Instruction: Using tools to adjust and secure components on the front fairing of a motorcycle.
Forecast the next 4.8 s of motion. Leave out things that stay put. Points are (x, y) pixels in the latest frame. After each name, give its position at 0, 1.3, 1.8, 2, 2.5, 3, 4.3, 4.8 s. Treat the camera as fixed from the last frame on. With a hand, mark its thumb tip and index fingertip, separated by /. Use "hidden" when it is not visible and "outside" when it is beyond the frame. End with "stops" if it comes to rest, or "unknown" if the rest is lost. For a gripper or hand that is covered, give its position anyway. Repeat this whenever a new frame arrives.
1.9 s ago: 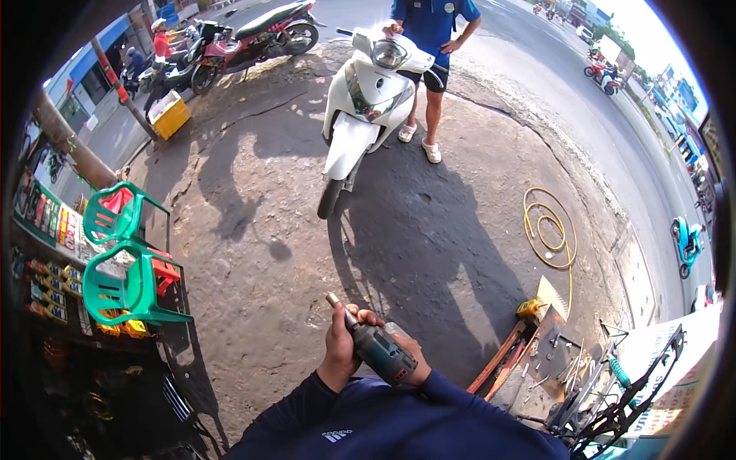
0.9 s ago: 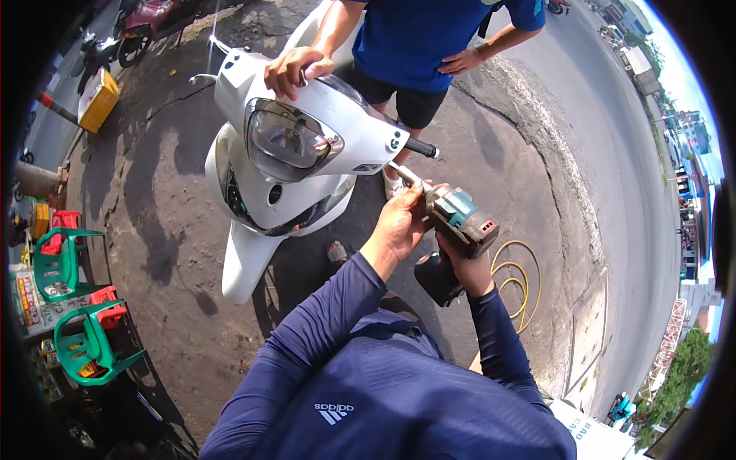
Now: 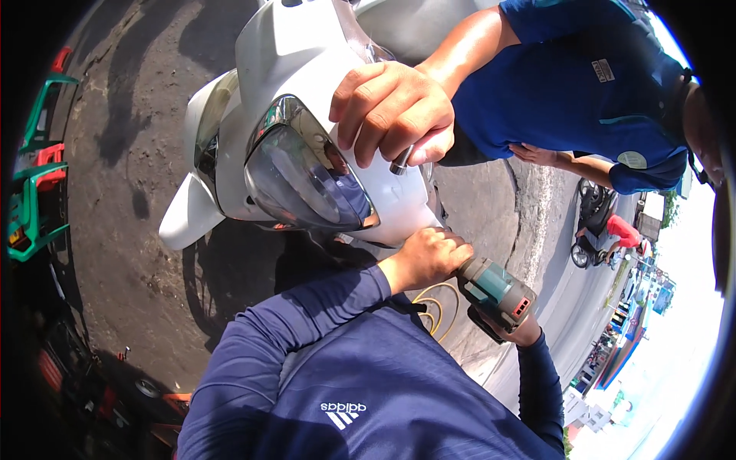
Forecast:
teal cordless impact wrench: (496, 293) (482, 293) (337, 329) (322, 302) (307, 326) (308, 346) (273, 416) hidden
silver mirror adapter bolt: hidden hidden (298, 178) (298, 178) (307, 119) hidden hidden hidden
left hand: (460, 261)/(463, 252) (421, 345)/(421, 344) (342, 319)/(329, 315) (335, 300)/(322, 302) (307, 342)/(303, 339) (303, 358)/(303, 358) (253, 419)/(254, 418) (201, 421)/(201, 420)
right hand: (481, 316)/(486, 294) (467, 301)/(450, 273) (358, 326)/(342, 312) (350, 284)/(335, 279) (316, 116)/(307, 111) (327, 131)/(327, 126) (170, 311)/(173, 306) (173, 394)/(175, 390)

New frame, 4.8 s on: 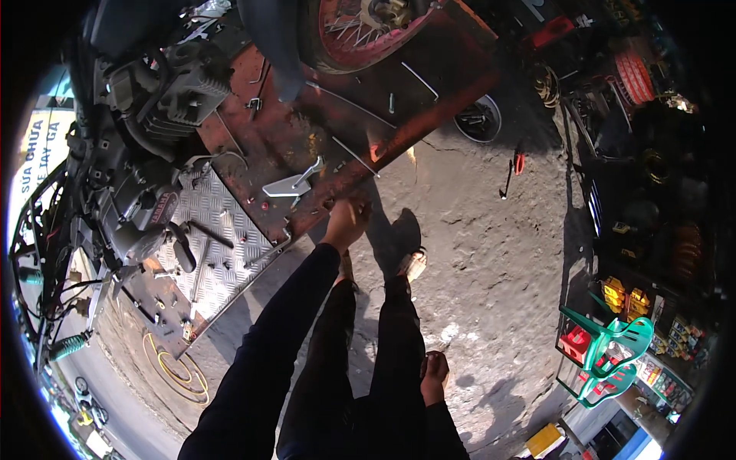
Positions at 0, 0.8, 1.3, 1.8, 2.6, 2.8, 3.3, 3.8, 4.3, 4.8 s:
left hand: (371, 207)/(371, 199) (475, 146)/(467, 133) (651, 121)/(650, 121) (643, 162)/(642, 161) (702, 186)/(702, 186) (713, 200)/(713, 199) (713, 207)/(713, 208) (710, 198)/(711, 203) stops
right hand: (435, 355)/(429, 357) (530, 342)/(522, 347) (564, 289)/(560, 293) (632, 252)/(632, 253) (658, 214)/(657, 214) (662, 210)/(661, 211) (687, 197)/(686, 198) (709, 200)/(709, 202) stops

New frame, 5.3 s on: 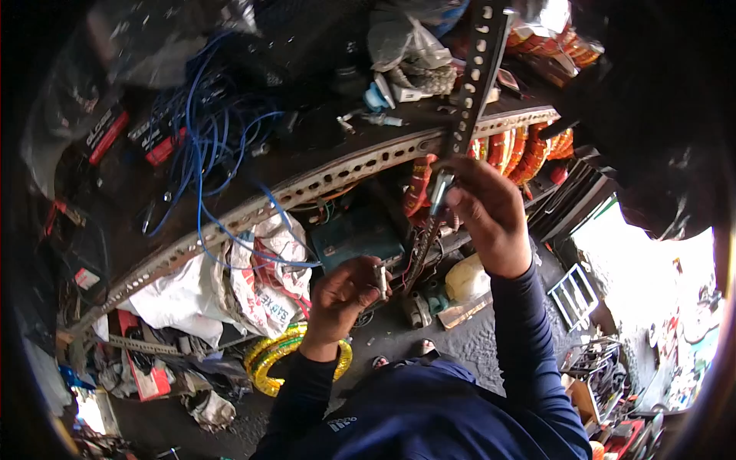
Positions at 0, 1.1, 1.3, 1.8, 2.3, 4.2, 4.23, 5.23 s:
silver mirror adapter bolt: (439, 192) (598, 133) hidden hidden hidden hidden hidden hidden
silver mirror adapter bolt: (382, 279) hidden hidden (626, 250) (673, 255) (660, 277) (656, 281) (450, 402)
left hand: (380, 294)/(380, 260) (592, 275)/(591, 261) (593, 270)/(591, 261) (623, 253)/(623, 251) (668, 258)/(669, 258) (661, 278)/(654, 277) (655, 282)/(649, 282) (466, 400)/(433, 398)
right hand: (452, 203)/(447, 174) (606, 143)/(602, 133) (594, 123)/(591, 117) (633, 290)/(632, 291) (672, 259)/(674, 258) (655, 267)/(651, 268) (650, 269)/(645, 270) (509, 69)/(498, 60)

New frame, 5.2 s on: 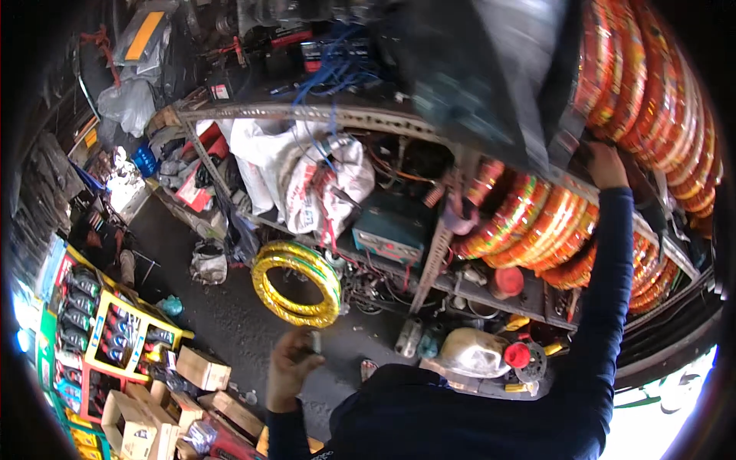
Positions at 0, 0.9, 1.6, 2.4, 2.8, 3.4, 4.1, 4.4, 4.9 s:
silver mirror adapter bolt: hidden hidden (383, 240) (293, 103) (308, 111) (604, 155) hidden hidden hidden
silver mirror adapter bolt: (315, 342) hidden hidden (247, 89) (247, 89) hidden hidden hidden hidden
shiny silver mirror adapter bolt: hidden (291, 86) (285, 84) (283, 98) (298, 106) (448, 344) (609, 459) hidden hidden
left hand: (327, 359)/(312, 330) (265, 89)/(270, 77) (290, 78)/(293, 79) (281, 104)/(293, 89) (294, 110)/(309, 97) (442, 344)/(462, 333) (606, 459)/(611, 456) unknown
right hand: (595, 154)/(589, 142) (446, 316)/(448, 320) (367, 242)/(373, 241) (292, 104)/(299, 102) (307, 110)/(314, 112) (613, 168)/(621, 167) outside unknown

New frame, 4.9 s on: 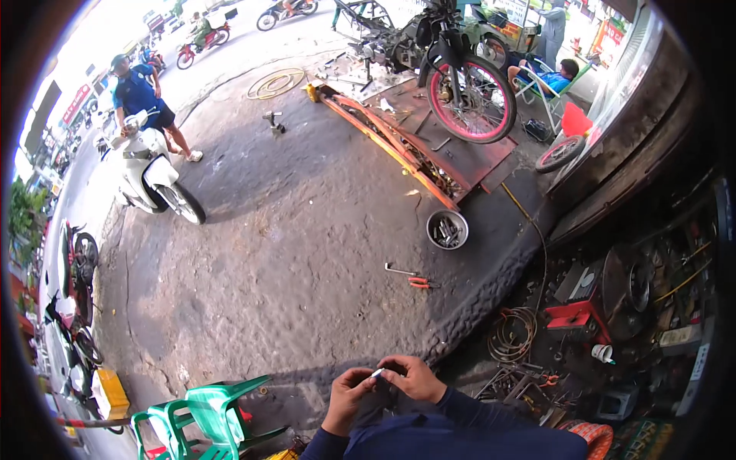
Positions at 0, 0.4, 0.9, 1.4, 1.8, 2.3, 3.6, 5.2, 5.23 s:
shiny silver mirror adapter bolt: (377, 373) (346, 203) (333, 126) (343, 109) (341, 103) (344, 103) (353, 104) (284, 119) (280, 122)
short silver threaded bolt: hidden hidden hidden (374, 107) (346, 101) (350, 104) (356, 102) hidden hidden
left hand: (374, 378)/(374, 371) (347, 207)/(349, 201) (336, 126)/(337, 127) (345, 109)/(347, 110) (342, 104)/(344, 105) (347, 104)/(347, 105) (353, 106)/(351, 108) (283, 117)/(285, 118) (281, 119)/(282, 120)
right hand: (385, 373)/(381, 368) (343, 194)/(349, 201) (364, 125)/(367, 129) (375, 107)/(377, 107) (347, 102)/(348, 100) (350, 104)/(352, 104) (358, 103)/(357, 99) (311, 122)/(316, 121) (304, 122)/(308, 119)

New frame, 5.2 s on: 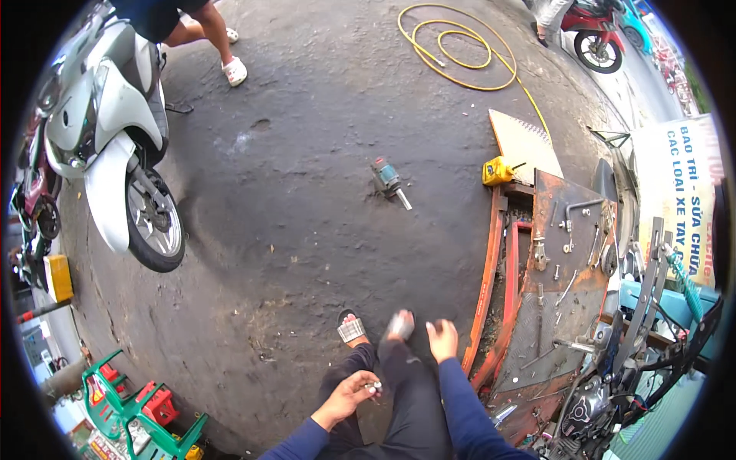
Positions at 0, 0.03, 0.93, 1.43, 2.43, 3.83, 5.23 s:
teal cordless impact wrench: (386, 177) (386, 177) (289, 267) (190, 203) (97, 176) (91, 127) (180, 57)
shiny silver mirror adapter bolt: (373, 389) (363, 379) hidden hidden (119, 9) (104, 28) hidden
left hand: (375, 387)/(380, 381) (369, 379)/(372, 374) (304, 166)/(334, 188) (161, 47)/(190, 93) (58, 133)/(80, 128) (60, 105)/(78, 97) outside/(174, 9)
right hand: (430, 324)/(440, 322) (424, 304)/(436, 300) (317, 296)/(231, 150) unknown

